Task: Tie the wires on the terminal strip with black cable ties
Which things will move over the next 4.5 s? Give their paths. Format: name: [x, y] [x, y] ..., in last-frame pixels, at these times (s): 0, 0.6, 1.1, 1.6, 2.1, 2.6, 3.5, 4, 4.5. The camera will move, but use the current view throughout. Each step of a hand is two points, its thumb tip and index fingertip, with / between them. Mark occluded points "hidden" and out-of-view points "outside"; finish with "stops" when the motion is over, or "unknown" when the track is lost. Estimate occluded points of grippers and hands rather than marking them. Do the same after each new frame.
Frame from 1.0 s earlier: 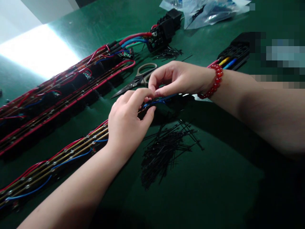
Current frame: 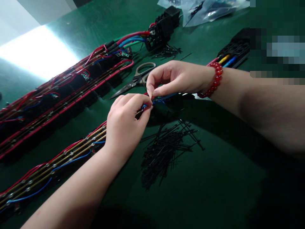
black cable tie: [152, 102] [152, 103] [155, 103] [154, 111] [154, 109] stops
left hand: [146, 106]/[151, 106] [147, 106]/[150, 107] [154, 109]/[153, 113] [155, 113]/[150, 123] [154, 113]/[150, 123] [160, 117]/[152, 127] [161, 118]/[157, 122] [158, 117]/[154, 127] [158, 115]/[151, 128]
right hand: [150, 100]/[152, 96] [153, 99]/[153, 95] [154, 103]/[146, 96] [155, 114]/[145, 104] [152, 111]/[150, 105] [153, 107]/[152, 104] [156, 108]/[154, 105] [156, 105]/[155, 104] [155, 104]/[156, 102]

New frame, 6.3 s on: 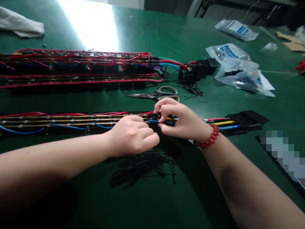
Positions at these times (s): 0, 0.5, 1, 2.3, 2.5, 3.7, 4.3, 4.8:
left hand: [156, 134]/[146, 140] [156, 137]/[148, 142] [152, 152]/[153, 151] [160, 144]/[148, 143] [152, 130]/[143, 136] [156, 119]/[156, 120] [156, 123]/[158, 111] [148, 114]/[151, 109]
right hand: [161, 125]/[165, 125] [157, 125]/[165, 123] [157, 123]/[164, 122] [157, 122]/[164, 123] [158, 122]/[163, 124] [156, 127]/[157, 125] [157, 122]/[157, 121] [158, 118]/[159, 119]

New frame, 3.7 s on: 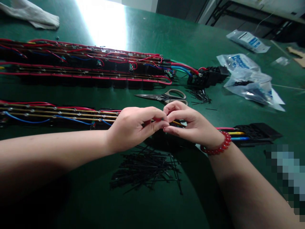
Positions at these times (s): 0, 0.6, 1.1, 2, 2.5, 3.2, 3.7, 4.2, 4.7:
black cable tie: hidden hidden hidden [135, 127] [134, 127] [134, 119] [135, 115] [135, 111] [138, 109]
left hand: [166, 122]/[166, 123] [163, 126]/[167, 113] [157, 116]/[160, 111] [132, 112]/[130, 113] [131, 111]/[130, 113] [132, 106]/[131, 112] [130, 106]/[132, 110] [134, 106]/[133, 107] [133, 104]/[136, 107]
right hand: [163, 130]/[165, 128] [166, 125]/[165, 124] [167, 121]/[167, 122] [138, 131]/[136, 133] [136, 137]/[137, 143] [137, 126]/[134, 128] [139, 122]/[135, 122] [141, 118]/[137, 116] [142, 115]/[141, 114]

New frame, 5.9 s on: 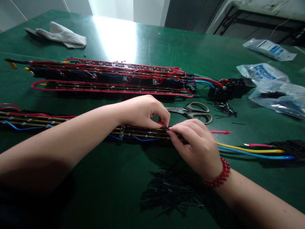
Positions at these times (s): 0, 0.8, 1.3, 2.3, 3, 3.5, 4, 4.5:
right hand: [169, 132]/[170, 133] [170, 132]/[170, 134] [171, 131]/[171, 133] [173, 130]/[173, 134] [177, 132]/[175, 135] [168, 134]/[170, 133] [173, 134]/[170, 138] [174, 137]/[171, 141]

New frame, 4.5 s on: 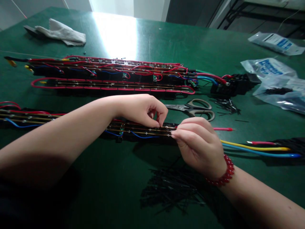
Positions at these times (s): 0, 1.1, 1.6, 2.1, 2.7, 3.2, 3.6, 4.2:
black cable tie: [165, 127] [162, 113] [162, 113] [162, 112] [161, 112] [157, 118] stops
left hand: [158, 126]/[159, 128] [163, 121]/[155, 120] [161, 120]/[156, 120] [163, 119]/[157, 120] [163, 119]/[156, 119] [162, 113]/[168, 105] [162, 110]/[164, 107] [162, 111]/[163, 109]
right hand: [175, 134]/[171, 138] [167, 135]/[161, 130] [167, 134]/[161, 129] [166, 135]/[161, 128] [166, 135]/[161, 128] [166, 135]/[160, 128] [157, 159]/[163, 157] [167, 146]/[165, 149]

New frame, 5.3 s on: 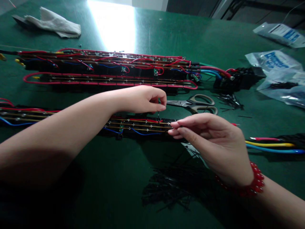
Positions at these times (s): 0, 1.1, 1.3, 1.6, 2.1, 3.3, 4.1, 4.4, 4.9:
black cable tie: [170, 126] [177, 117] [180, 115] [176, 118] [169, 124] [166, 126] stops
left hand: [162, 109]/[162, 109] [164, 117]/[160, 119] [164, 117]/[160, 119] [163, 117]/[160, 119] [163, 114]/[164, 114] [155, 134]/[155, 132] [154, 136]/[156, 136] [155, 137]/[157, 140] [157, 136]/[156, 138]
right hand: [175, 129]/[178, 124] [183, 113]/[189, 111] [187, 109]/[193, 108] [180, 115]/[185, 114] [175, 125]/[170, 126] stops

